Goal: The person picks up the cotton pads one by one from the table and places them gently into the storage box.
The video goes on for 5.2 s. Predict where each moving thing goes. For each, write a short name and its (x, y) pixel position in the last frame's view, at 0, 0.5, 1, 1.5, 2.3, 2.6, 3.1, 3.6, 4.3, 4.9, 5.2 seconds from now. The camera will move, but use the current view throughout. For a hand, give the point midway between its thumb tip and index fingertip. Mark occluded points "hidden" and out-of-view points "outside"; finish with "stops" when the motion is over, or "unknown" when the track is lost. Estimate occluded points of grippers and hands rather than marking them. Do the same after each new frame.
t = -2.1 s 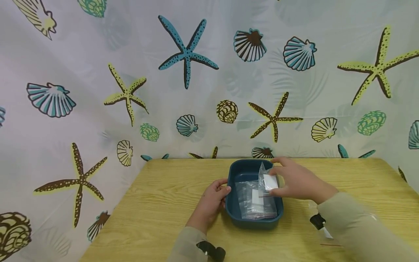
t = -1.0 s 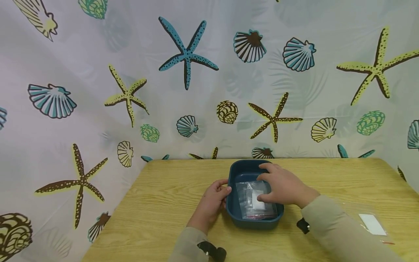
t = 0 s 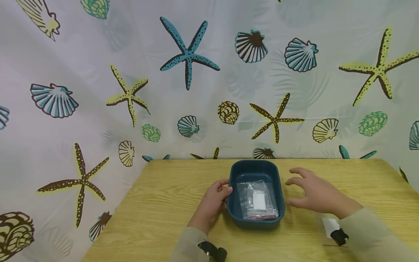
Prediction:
cotton pad in clear bag: (331, 226) (331, 226) (331, 226) (330, 227) (326, 221) (320, 214) (309, 198) (289, 186) (263, 187) (259, 191) (258, 200)
right hand: (267, 187) (288, 200) (304, 220) (304, 220) (300, 216) (296, 209) (286, 194) (271, 184) (248, 183) (242, 187) (245, 186)

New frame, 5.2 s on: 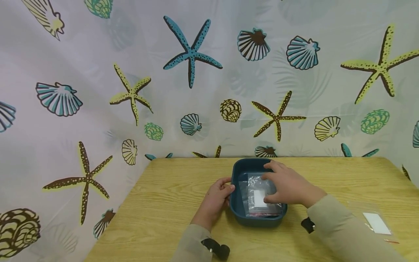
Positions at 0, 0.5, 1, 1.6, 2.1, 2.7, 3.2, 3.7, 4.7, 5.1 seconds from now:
cotton pad in clear bag: (376, 223) (376, 223) (376, 223) (376, 223) (376, 223) (375, 222) (373, 220) (371, 219) (329, 196) (308, 189)
right hand: (247, 183) (259, 182) (280, 185) (310, 195) (339, 205) (343, 212) (342, 211) (338, 211) (300, 191) (282, 185)

